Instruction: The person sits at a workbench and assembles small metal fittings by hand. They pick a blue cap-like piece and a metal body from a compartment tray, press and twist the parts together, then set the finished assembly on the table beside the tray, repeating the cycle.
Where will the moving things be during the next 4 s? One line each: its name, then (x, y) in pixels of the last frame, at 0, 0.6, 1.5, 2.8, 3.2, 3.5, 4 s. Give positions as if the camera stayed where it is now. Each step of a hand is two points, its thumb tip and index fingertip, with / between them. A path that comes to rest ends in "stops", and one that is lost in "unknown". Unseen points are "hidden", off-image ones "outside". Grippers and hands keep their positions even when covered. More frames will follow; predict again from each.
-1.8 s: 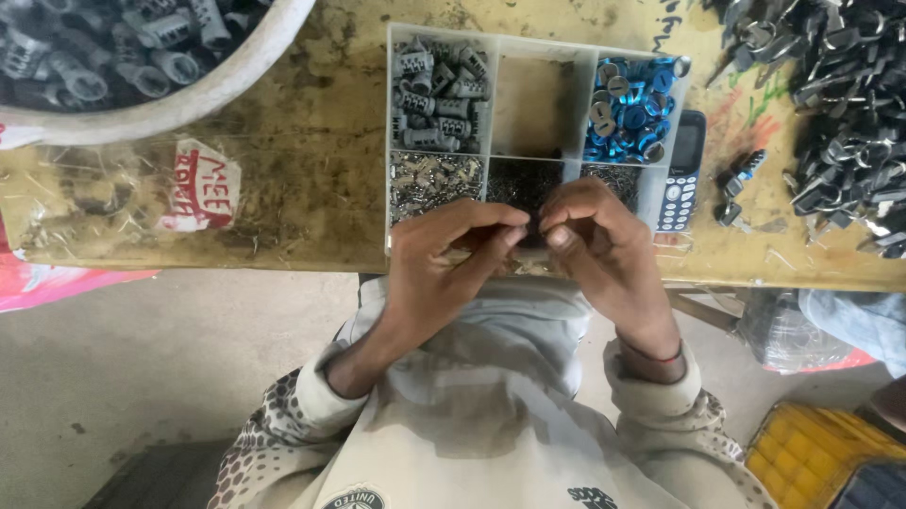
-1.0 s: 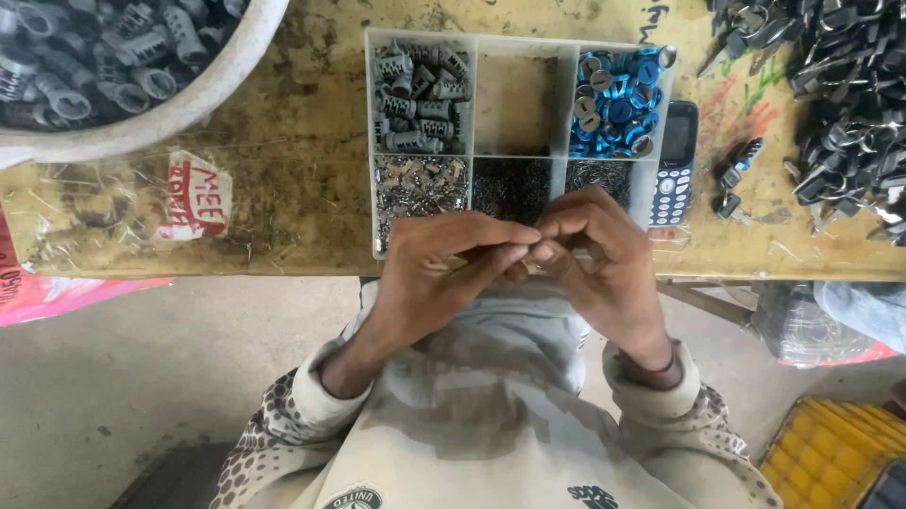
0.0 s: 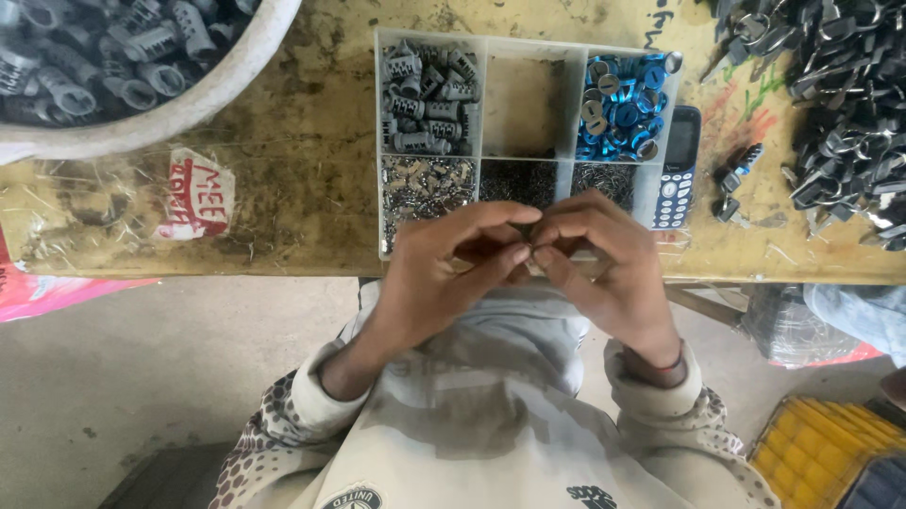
left hand: (514, 256)/(525, 217) (512, 252)/(518, 238) (503, 247)/(510, 235) (516, 261)/(522, 247) (522, 257)/(527, 245) (526, 240)/(536, 231) (522, 259)/(529, 247)
right hand: (541, 255)/(542, 238) (541, 252)/(541, 233) (529, 249)/(540, 213) (629, 209)/(629, 197) (645, 202)/(634, 197) (554, 251)/(570, 241) (560, 257)/(560, 252)

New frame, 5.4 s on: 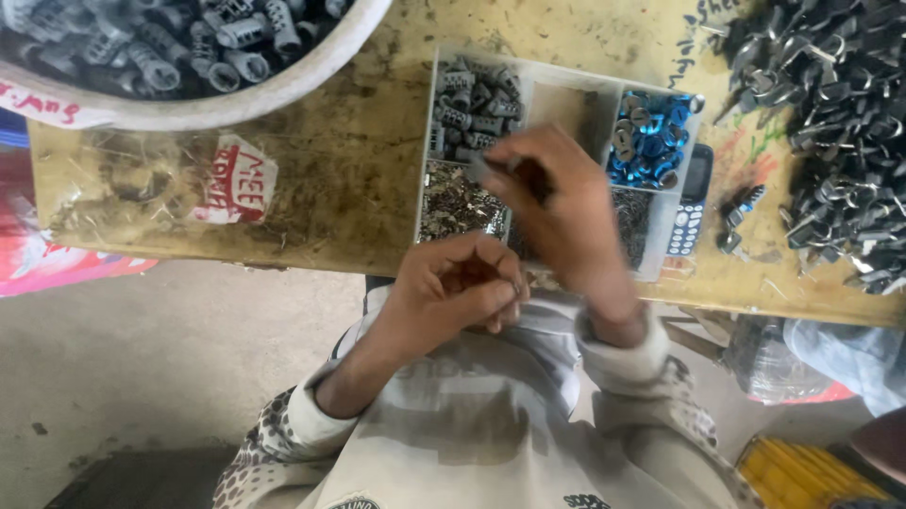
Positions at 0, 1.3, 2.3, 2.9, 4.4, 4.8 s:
grey slotted lock cylinder: (481, 170) (594, 284) (564, 272) (571, 281) (566, 287) (573, 282)
left hand: (504, 289)/(508, 283) (590, 314)/(590, 272) (542, 275)/(553, 250) (549, 287)/(567, 270) (549, 287)/(560, 267) (559, 260)/(563, 251)
right hand: (479, 175)/(495, 148) (591, 291)/(611, 252) (584, 282)/(602, 274) (580, 294)/(591, 278) (647, 362)/(631, 343) (649, 156)/(665, 131)

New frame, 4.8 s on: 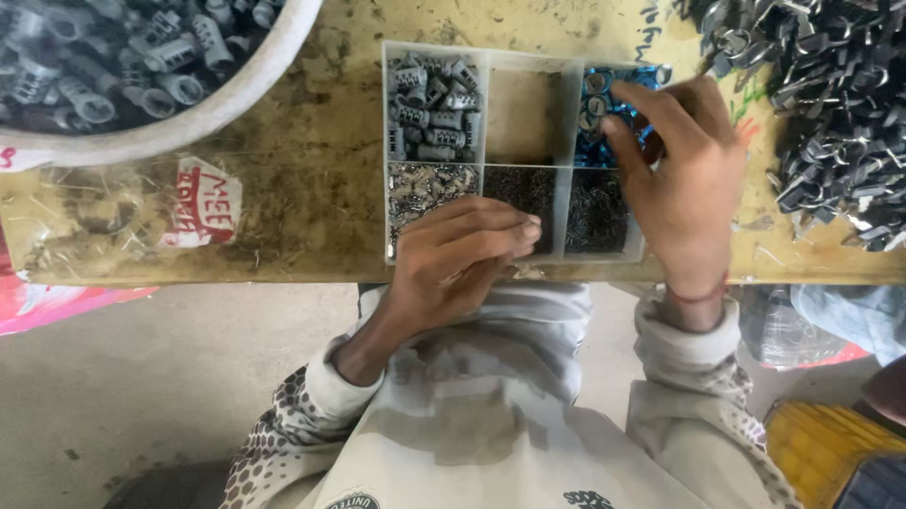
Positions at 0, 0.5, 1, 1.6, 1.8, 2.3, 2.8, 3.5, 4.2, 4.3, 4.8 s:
grey slotted lock cylinder: (536, 275) (545, 268) (553, 262) (562, 275) (558, 282) (545, 300) (559, 305) hidden hidden hidden hidden
blue metal cap: hidden (659, 96) (570, 258) (569, 272) (567, 281) (559, 304) (570, 309) (561, 300) (557, 302) (557, 305) (542, 286)
black-headed keys on a ring: (727, 198) (727, 198) (727, 198) (727, 198) (727, 198) (727, 198) (718, 201) (628, 286) (560, 278) (563, 281) (550, 260)
left hand: (525, 252)/(524, 243) (523, 253)/(526, 243) (522, 279)/(545, 260) (543, 307)/(560, 286) (544, 319)/(552, 290) (556, 311)/(569, 283) (564, 313)/(576, 290) (545, 301)/(556, 280) (552, 319)/(557, 289) (553, 321)/(554, 288) (537, 300)/(532, 274)
right hand: (611, 133)/(623, 105) (657, 102)/(656, 98) (585, 281)/(571, 244) (582, 275)/(593, 264) (570, 295)/(587, 265) (701, 233)/(707, 210) (709, 231)/(736, 216) (628, 308)/(679, 290) (543, 331)/(584, 269) (542, 333)/(587, 268) (533, 304)/(574, 280)

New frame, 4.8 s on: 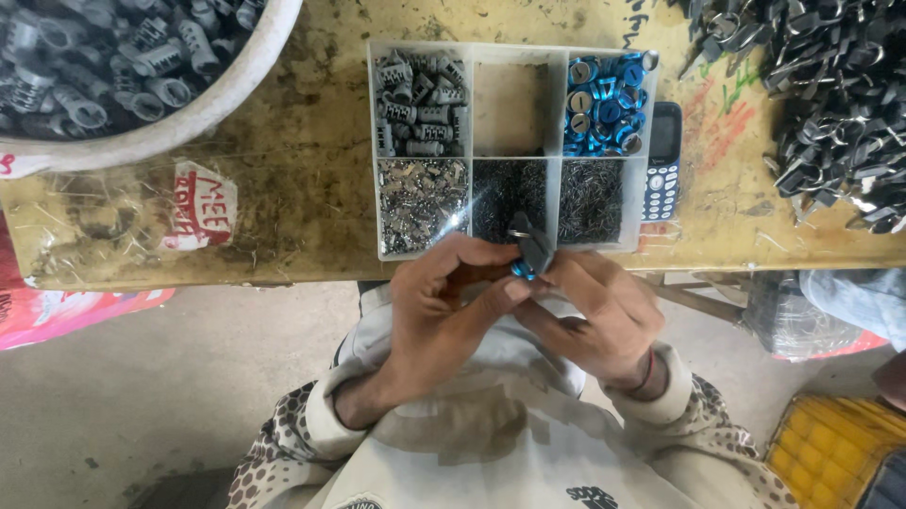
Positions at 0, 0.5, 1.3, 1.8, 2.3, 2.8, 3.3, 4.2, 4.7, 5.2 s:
black-headed keys on a ring: (529, 243) (513, 234) hidden hidden hidden hidden hidden hidden hidden hidden
tiny silver metal fitting: hidden hidden hidden hidden hidden (501, 239) (542, 240) (523, 247) (522, 248) (537, 254)
left hand: (518, 284)/(512, 258) (519, 280)/(502, 253) (438, 260)/(439, 267) (428, 231)/(426, 220) (422, 228)/(422, 205) (484, 243)/(487, 227) (526, 251)/(532, 225) (513, 248)/(517, 239) (513, 255)/(514, 241) (522, 258)/(531, 247)
right hand: (517, 291)/(553, 262) (517, 277)/(534, 256) (605, 202)/(612, 167) (514, 230)/(521, 214) (538, 201)/(538, 192) (536, 229)/(520, 228) (555, 230)/(519, 232) (577, 223)/(580, 212) (621, 203)/(621, 192) (550, 268)/(555, 255)

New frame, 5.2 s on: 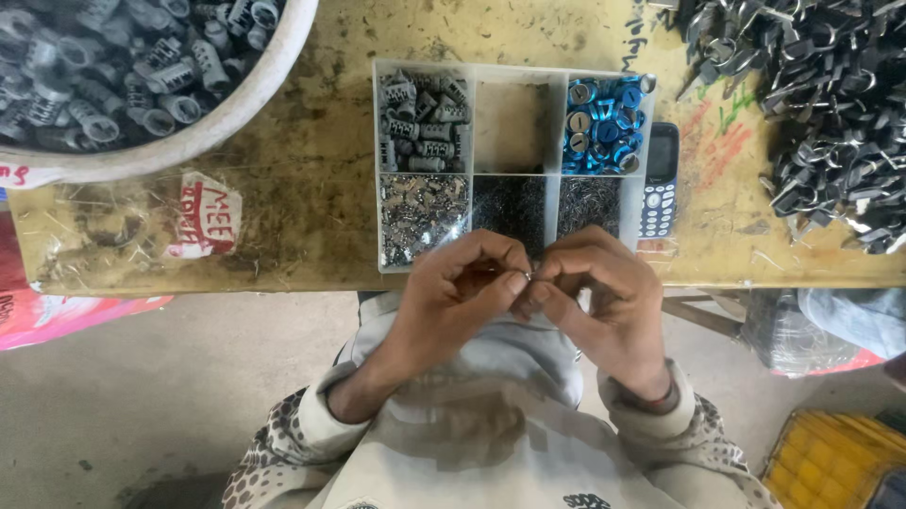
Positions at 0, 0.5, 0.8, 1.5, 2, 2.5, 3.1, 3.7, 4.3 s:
grey slotted lock cylinder: hidden hidden hidden hidden hidden (447, 120) (516, 250) (515, 274) (522, 268)
tiny silver metal fitting: (529, 276) (531, 275) (528, 275) (513, 299) (478, 277) (469, 277) (469, 283) (501, 277) hidden
left hand: (514, 280)/(524, 269) (517, 278)/(521, 265) (514, 282)/(515, 269) (497, 301)/(501, 294) (468, 276)/(475, 276) (459, 277)/(465, 273) (459, 283)/(464, 276) (492, 283)/(482, 282) (517, 275)/(513, 254)
right hand: (543, 288)/(548, 276) (543, 280)/(546, 273) (543, 276)/(539, 270) (517, 308)/(535, 296) (542, 218)/(541, 203) (426, 131)/(426, 102) (495, 268)/(483, 231) (542, 271)/(519, 261) (510, 284)/(531, 245)

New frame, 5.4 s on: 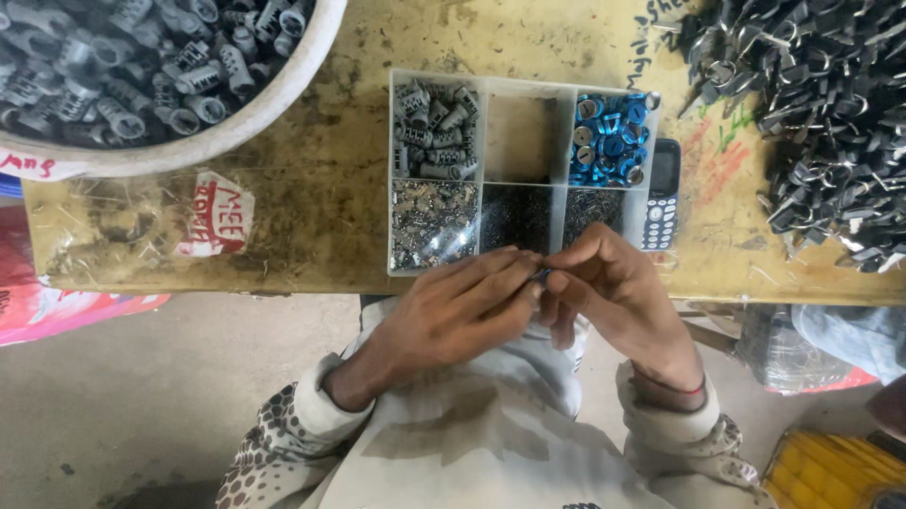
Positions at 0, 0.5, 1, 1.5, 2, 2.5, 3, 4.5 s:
grey slotted lock cylinder: (535, 280) (524, 297) (507, 262) (599, 229) (705, 191) stops
blue metal cap: (544, 274) (543, 289) (524, 254) hidden hidden hidden hidden hidden
black-headed keys on a ring: hidden hidden (787, 116) (742, 179) (705, 229) stops
left hand: (518, 308)/(519, 294) (532, 299)/(537, 274) (516, 262)/(520, 233) (534, 306)/(550, 273) (445, 249)/(442, 244) (444, 246)/(441, 233) (436, 247)/(434, 238) (519, 237)/(523, 219)
right hand: (557, 281)/(557, 268) (550, 297)/(537, 252) (802, 124)/(791, 131) (577, 297)/(555, 260) (714, 214)/(727, 190) (516, 236)/(516, 213) (527, 241)/(534, 225) (545, 227)/(527, 236)

